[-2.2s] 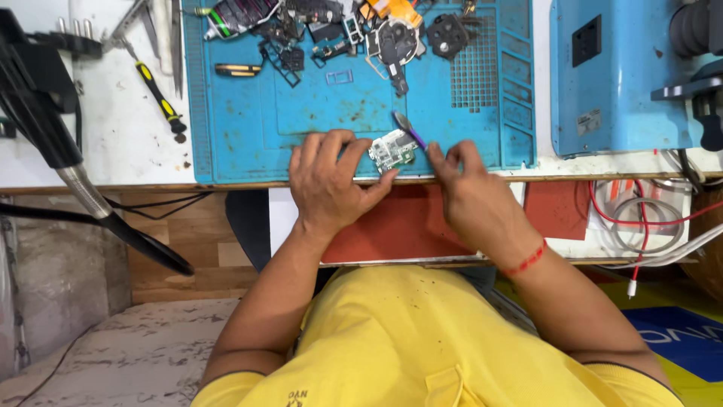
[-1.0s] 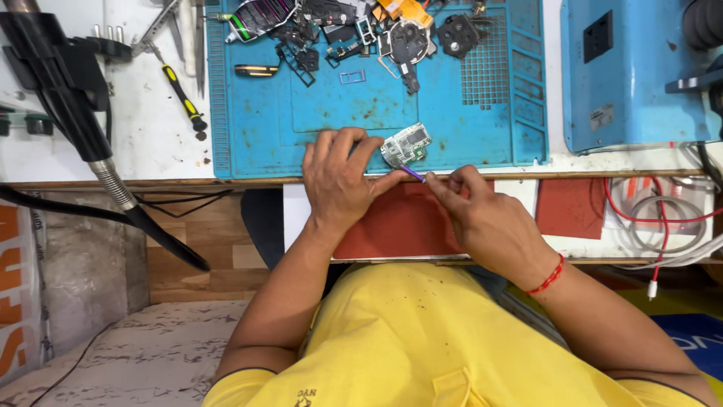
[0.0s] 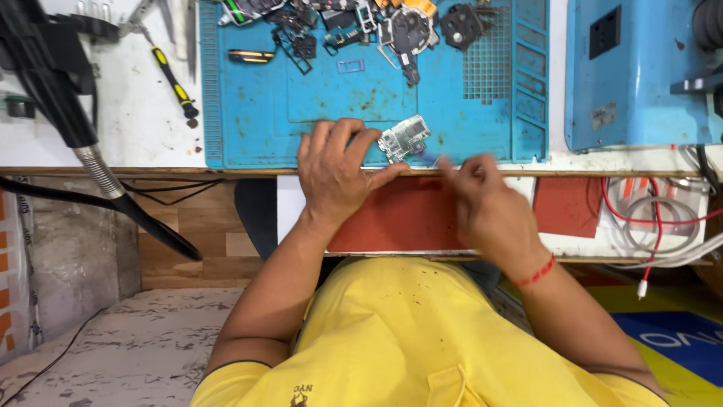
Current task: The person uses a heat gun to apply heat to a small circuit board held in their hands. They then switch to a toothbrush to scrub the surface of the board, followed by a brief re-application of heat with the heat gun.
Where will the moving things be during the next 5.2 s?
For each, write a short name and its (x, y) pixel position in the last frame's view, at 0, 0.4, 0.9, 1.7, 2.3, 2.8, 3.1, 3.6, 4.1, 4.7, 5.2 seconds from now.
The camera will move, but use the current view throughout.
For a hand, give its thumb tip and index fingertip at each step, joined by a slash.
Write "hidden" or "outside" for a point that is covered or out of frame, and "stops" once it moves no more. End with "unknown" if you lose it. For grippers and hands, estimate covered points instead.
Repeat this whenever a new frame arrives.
purple toothbrush: (435, 161) (419, 174) (428, 145) (400, 149) (428, 152) (422, 167) (451, 133) (427, 176) (431, 164) (444, 169) (447, 146)
left hand: (408, 170)/(374, 136) (410, 168)/(377, 132) (412, 165)/(374, 122) (412, 162)/(368, 107) (418, 165)/(381, 125) stops
right hand: (463, 198)/(441, 164) (443, 201)/(424, 165) (451, 180)/(435, 152) (441, 186)/(413, 153) (465, 196)/(442, 162) (450, 197)/(433, 165) (464, 173)/(450, 139) (467, 202)/(440, 169) (456, 196)/(443, 165) (471, 193)/(450, 152) (481, 187)/(466, 157)

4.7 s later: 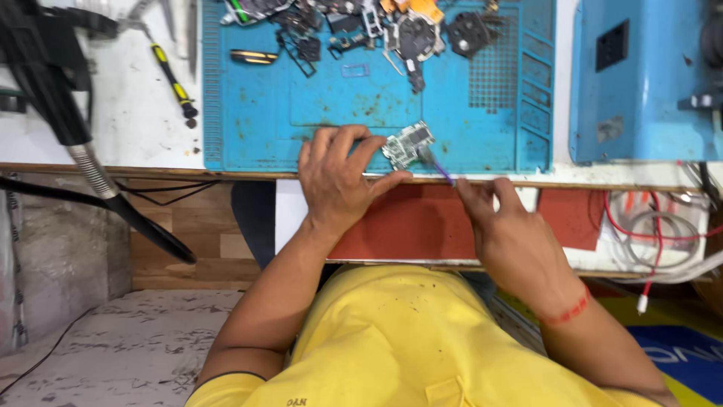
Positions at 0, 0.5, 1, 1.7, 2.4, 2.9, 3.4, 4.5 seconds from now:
small circuit board: (408, 145) (406, 144) (415, 143) (414, 145) (402, 145) (368, 119) (369, 121) (371, 125)
purple toothbrush: (447, 176) (451, 153) (466, 156) (441, 160) (499, 121) (492, 148) stops
left hand: (416, 171)/(383, 135) (419, 172)/(385, 136) (420, 175)/(386, 138) (417, 178)/(387, 142) (394, 169)/(375, 140) (365, 149)/(340, 123) (367, 150)/(342, 124) (370, 152)/(344, 127)
right hand: (473, 203)/(454, 161) (484, 197)/(470, 165) (481, 190)/(469, 158) (469, 204)/(451, 164) (533, 160)/(535, 130) outside unknown

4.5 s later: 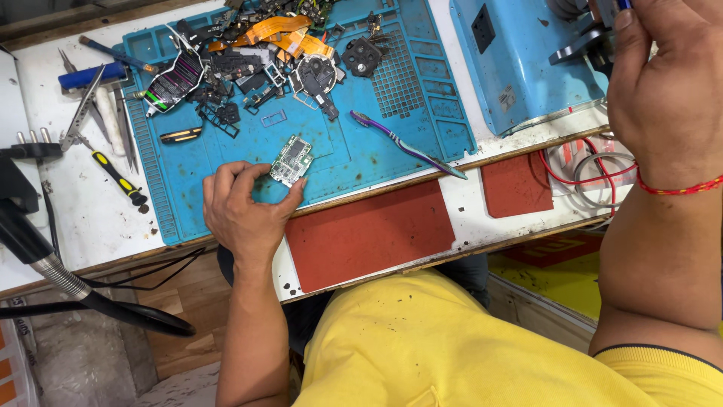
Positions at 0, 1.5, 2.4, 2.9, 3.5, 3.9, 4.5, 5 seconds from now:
small circuit board: (293, 161) (329, 161) (332, 157) (334, 158) (327, 162) (325, 165) (334, 167) (338, 166)
purple toothbrush: (406, 146) (383, 158) (375, 159) (357, 180) (359, 157) (360, 153) (352, 184) (366, 180)
left hand: (301, 183)/(269, 170) (336, 186)/(305, 169) (341, 190)/(309, 165) (343, 183)/(304, 165) (337, 189)/(303, 170) stops
right hand: (647, 41)/(627, 17) (419, 192)/(395, 161) (408, 203)/(378, 172) (394, 198)/(364, 170) (386, 194)/(362, 169) (384, 187)/(360, 165) (390, 201)/(355, 180) (393, 196)/(368, 172)

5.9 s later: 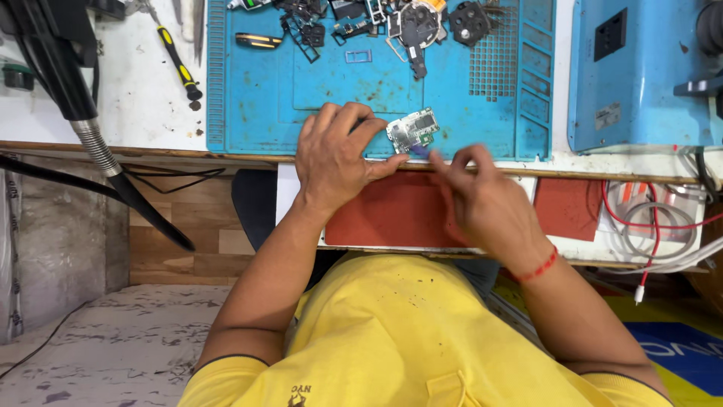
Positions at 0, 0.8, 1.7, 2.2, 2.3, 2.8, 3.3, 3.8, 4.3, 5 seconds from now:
purple toothbrush: (427, 154) (411, 132) (422, 134) (423, 161) (445, 134) (443, 140) (435, 131) (435, 153) (439, 151) (436, 145)
right hand: (448, 180)/(436, 149) (447, 185)/(423, 147) (450, 188)/(430, 153) (454, 183)/(437, 151) (461, 183)/(443, 151) (462, 187)/(444, 153) (461, 180)/(442, 149) (462, 179)/(444, 148) (468, 174)/(446, 145) (462, 180)/(447, 151)

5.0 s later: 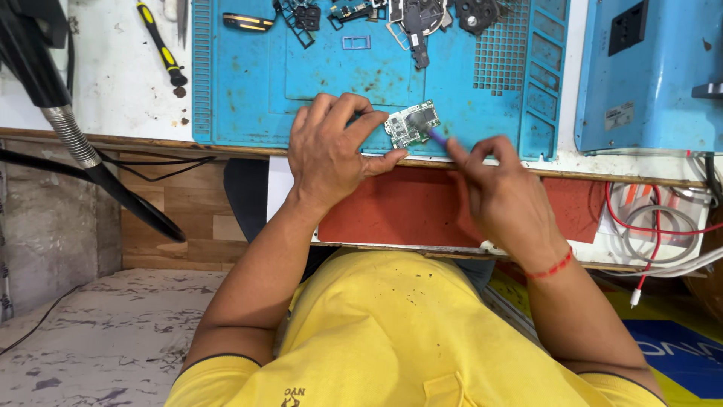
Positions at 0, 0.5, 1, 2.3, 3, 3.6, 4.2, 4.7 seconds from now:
purple toothbrush: (441, 140) (442, 146) (427, 153) (430, 133) (435, 127) (440, 140) (434, 157) (488, 80)
left hand: (404, 157)/(381, 120) (404, 156)/(379, 119) (405, 156)/(379, 120) (404, 158)/(380, 120) (412, 154)/(381, 119) (410, 157)/(381, 122) (411, 156)/(382, 120) (397, 158)/(373, 107)
right hand: (466, 177)/(452, 147) (463, 173)/(446, 139) (459, 176)/(444, 144) (451, 175)/(439, 141) (454, 175)/(439, 141) (461, 183)/(439, 150) (473, 189)/(442, 153) (503, 126)/(500, 94)

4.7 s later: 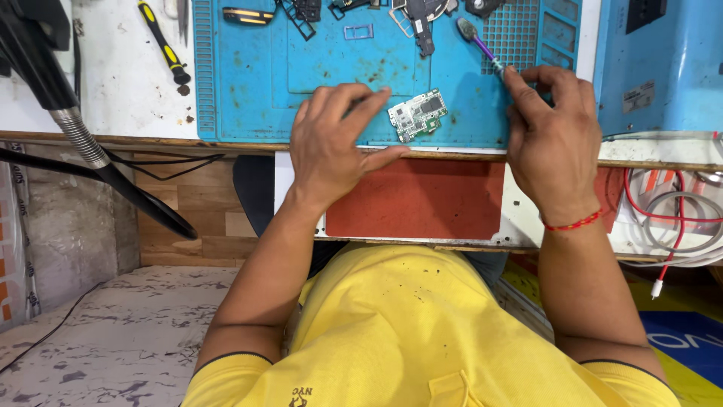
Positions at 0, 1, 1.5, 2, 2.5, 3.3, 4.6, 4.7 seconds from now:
small circuit board: (417, 115) (417, 115) (417, 115) (418, 133) (420, 148) (411, 140) (418, 159) (410, 136)
purple toothbrush: (496, 63) (531, 103) stops
black heat gun with hose: (40, 62) (218, 92) (354, 180) (340, 204) (307, 141) (293, 141) (306, 156) (294, 137)
left hand: (403, 149)/(377, 98) (156, 141)/(179, 109) (342, 190)/(331, 164) (394, 191)/(395, 145) (345, 93)/(354, 85) (340, 94)/(350, 91) (352, 128)/(358, 127) (342, 111)/(348, 111)
right hand: (514, 111)/(510, 78) (506, 108)/(508, 60) (413, 195)/(419, 146) (398, 191)/(401, 146) (440, 138)/(426, 95) (438, 138)/(428, 89) (441, 155)/(427, 120) (446, 139)/(434, 106)

